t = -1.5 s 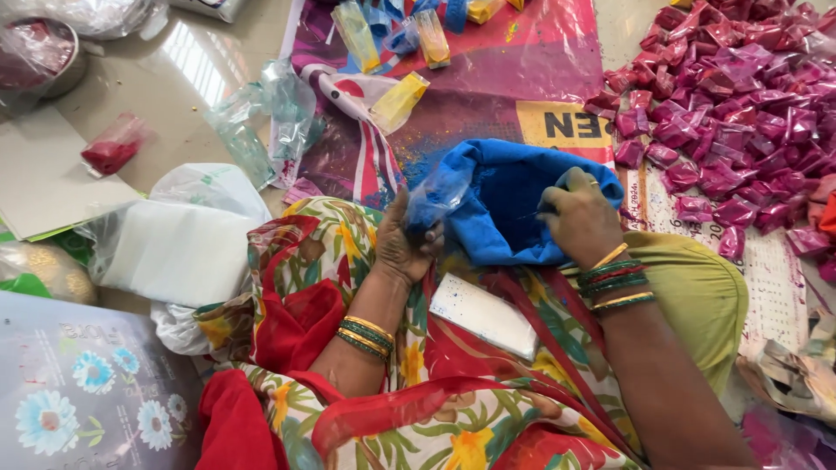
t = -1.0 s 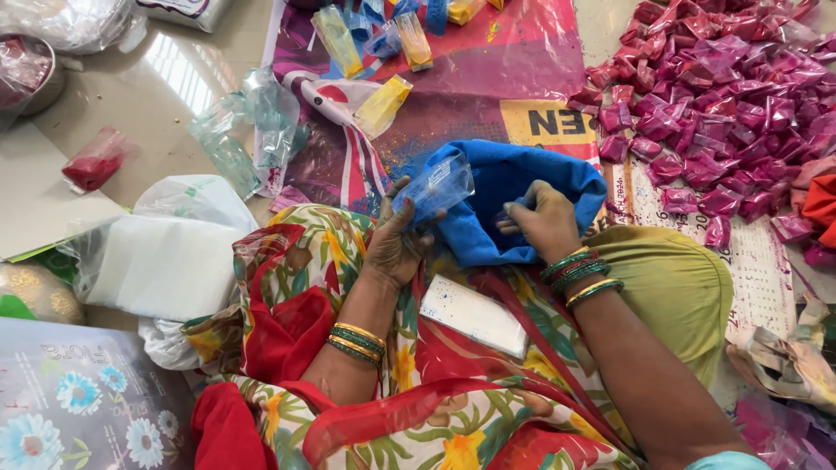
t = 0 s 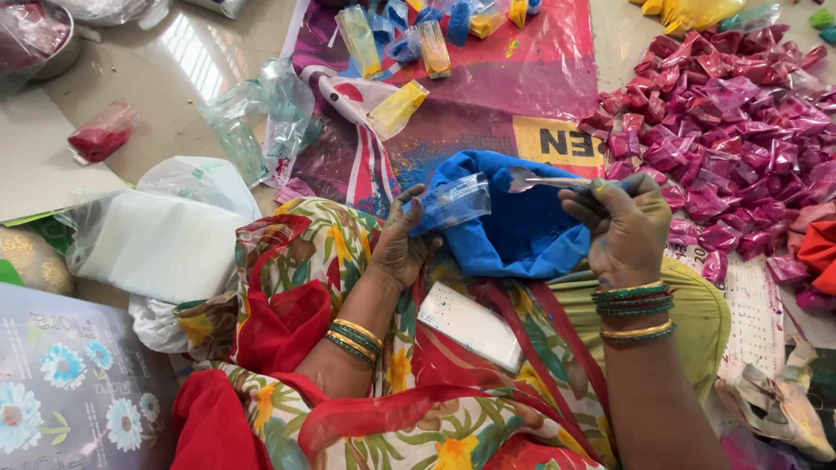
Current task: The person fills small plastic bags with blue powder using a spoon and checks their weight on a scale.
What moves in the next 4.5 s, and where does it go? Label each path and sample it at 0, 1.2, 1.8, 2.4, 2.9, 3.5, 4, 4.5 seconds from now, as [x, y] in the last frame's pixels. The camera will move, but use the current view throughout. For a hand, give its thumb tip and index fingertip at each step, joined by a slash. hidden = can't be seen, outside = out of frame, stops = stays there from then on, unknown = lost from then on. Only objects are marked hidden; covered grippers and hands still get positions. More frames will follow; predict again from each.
metal spoon: [555, 183] [528, 214] [550, 208] [548, 200] [489, 199] hidden hidden [542, 205]
small clear plastic bag: [451, 204] [442, 196] [449, 201] [448, 200] [437, 194] [443, 186] [456, 200] [477, 100]
left hand: [417, 200]/[419, 185] [397, 194]/[421, 196] [406, 194]/[421, 198] [406, 195]/[420, 197] [397, 196]/[425, 199] [409, 207]/[417, 185] [431, 219]/[436, 190] [389, 199]/[409, 190]
right hand: [601, 181]/[610, 187] [547, 207]/[558, 212] [594, 199]/[604, 205] [598, 197]/[605, 200] [501, 223]/[508, 231] [530, 225]/[546, 221] [469, 216]/[477, 196] [494, 83]/[497, 83]

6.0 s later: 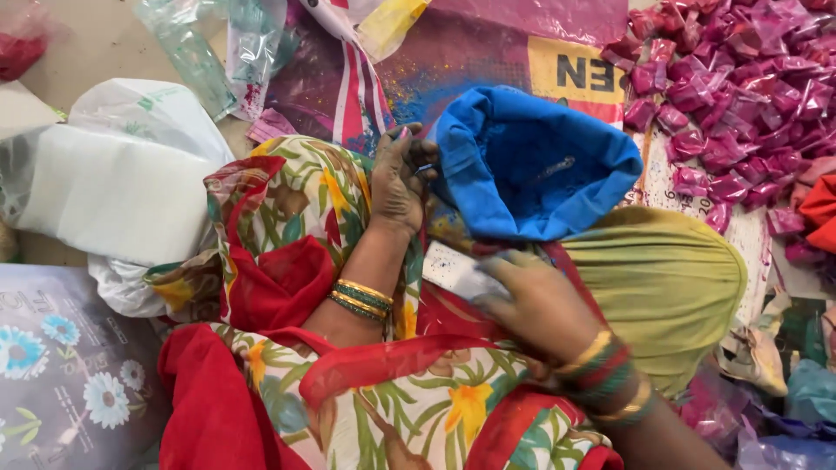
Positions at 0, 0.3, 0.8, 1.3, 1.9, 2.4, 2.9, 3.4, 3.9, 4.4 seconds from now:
small clear plastic bag: hidden [466, 258] [498, 240] [498, 236] [487, 245] [503, 248] [506, 239] [485, 213] [444, 164] [446, 160]
left hand: [403, 133]/[412, 126] [409, 134]/[419, 128] [481, 210]/[495, 212] [489, 216]/[476, 212] [494, 221]/[486, 219] [505, 251]/[504, 219] [507, 283]/[526, 182] [478, 257]/[494, 173] [459, 209]/[434, 121] [453, 197]/[432, 118]
right hand: [483, 298]/[486, 269] [484, 282]/[490, 242] [507, 264]/[504, 254] [514, 249]/[515, 229] [506, 276]/[509, 261] [516, 286]/[515, 271] [529, 259]/[511, 238] [571, 173]/[572, 155] [543, 168]/[560, 159] [557, 163]/[565, 170]

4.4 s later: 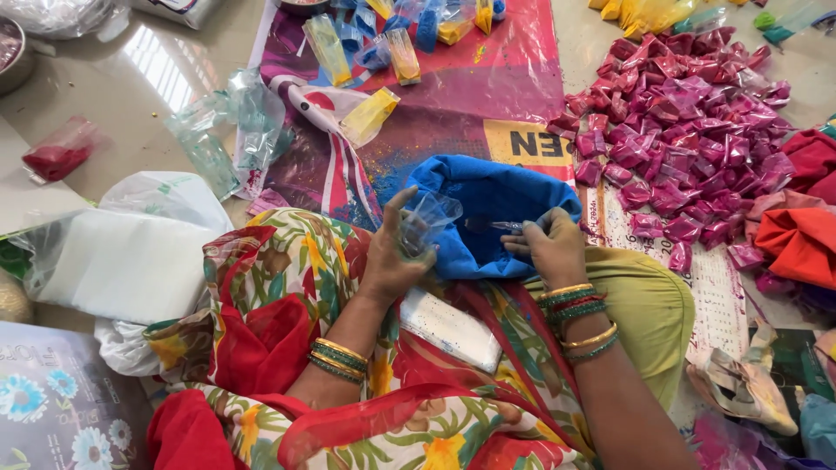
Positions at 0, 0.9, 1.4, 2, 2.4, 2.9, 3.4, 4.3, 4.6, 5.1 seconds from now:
metal spoon: [509, 227] [516, 208] [475, 229] [504, 223] [506, 212] [513, 206] [472, 230] [496, 215] [505, 209] [503, 207]
right hand: [525, 221]/[533, 226] [563, 211]/[569, 215] [503, 246]/[512, 252] [523, 216]/[532, 221] [531, 207]/[540, 212] [558, 208]/[568, 214] [496, 246]/[503, 251] [522, 209]/[532, 215] [539, 208]/[549, 214] [550, 209]/[557, 214]

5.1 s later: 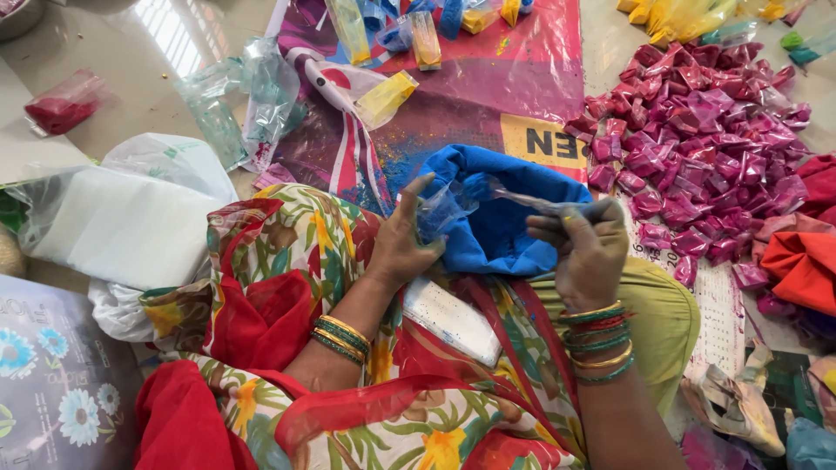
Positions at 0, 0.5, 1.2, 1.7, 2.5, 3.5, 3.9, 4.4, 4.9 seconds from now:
metal spoon: [528, 201] [534, 202] [517, 210] [537, 205] [520, 233] [526, 203] [494, 218] [545, 212] hidden
right hand: [572, 208]/[579, 213] [559, 213]/[566, 219] [542, 206]/[552, 213] [583, 208]/[590, 215] [548, 217]/[556, 222] [569, 210]/[578, 216] [529, 218]/[532, 223] [576, 225]/[581, 231] [533, 222]/[551, 210]

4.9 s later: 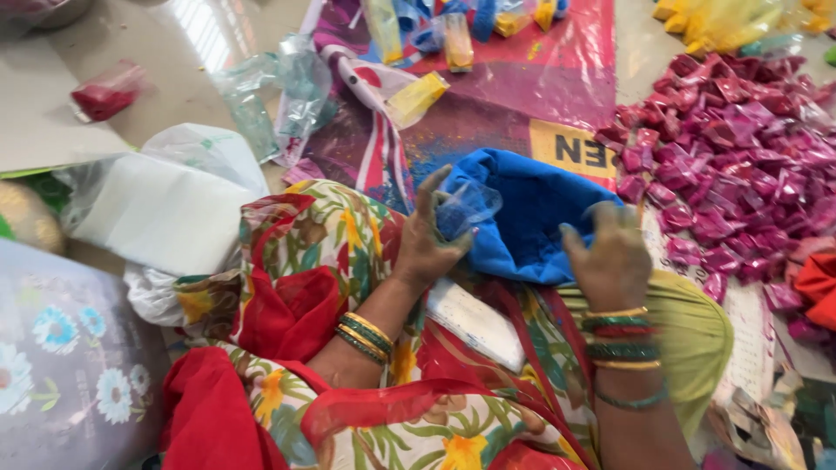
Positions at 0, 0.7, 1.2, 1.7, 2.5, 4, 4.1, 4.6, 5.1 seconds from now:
small clear plastic bag: [466, 209] [498, 194] [510, 210] [509, 215] [503, 202] [534, 72] [535, 43] outside hidden
left hand: [475, 233]/[444, 166] [455, 209]/[463, 202] [462, 225]/[467, 223] [471, 238]/[472, 227] [465, 217]/[478, 221] [417, 182]/[430, 182] [419, 190]/[426, 186] [429, 217]/[422, 209] [438, 180]/[439, 175]
right hand: [563, 225]/[582, 214] [527, 213]/[521, 207] [542, 229]/[538, 214] [555, 229]/[550, 219] [550, 210]/[542, 200] [565, 46]/[560, 57] [556, 16]/[552, 26] outside [544, 212]/[538, 204]

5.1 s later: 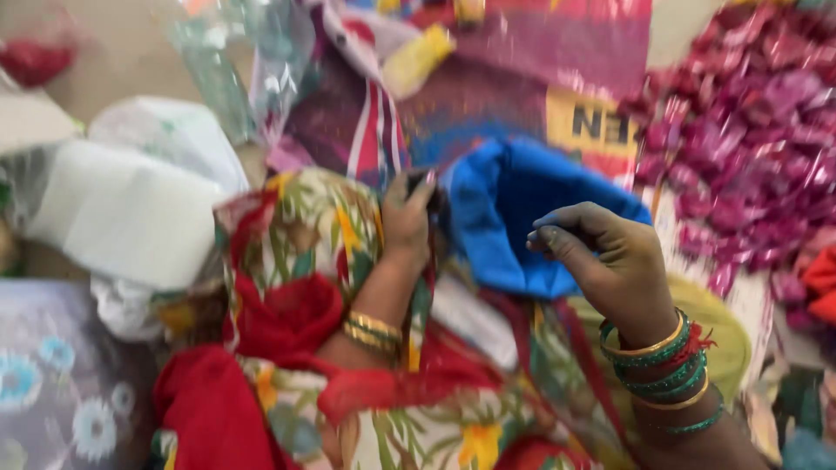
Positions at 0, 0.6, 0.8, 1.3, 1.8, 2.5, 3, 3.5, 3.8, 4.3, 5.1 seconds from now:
small clear plastic bag: hidden [479, 309] [489, 297] [503, 293] [492, 295] [492, 301] [507, 306] [527, 304] [511, 281] [513, 286] [456, 211]
left hand: [430, 181]/[431, 175] [445, 186]/[440, 184] [462, 201]/[464, 207] [497, 270]/[500, 269] [500, 276]/[479, 269] [504, 273]/[488, 279] [519, 282]/[505, 288] [524, 336]/[557, 255] [504, 298]/[528, 239] [505, 305]/[530, 245] [473, 240]/[452, 180]
right hand: [543, 239]/[537, 229] [489, 333]/[502, 293] [510, 316]/[518, 284] [523, 306]/[523, 305] [513, 309]/[509, 277] [526, 317]/[513, 314] [510, 339]/[514, 310] [540, 335]/[524, 317] [546, 318]/[533, 291] [550, 343]/[529, 314] [590, 236]/[602, 242]

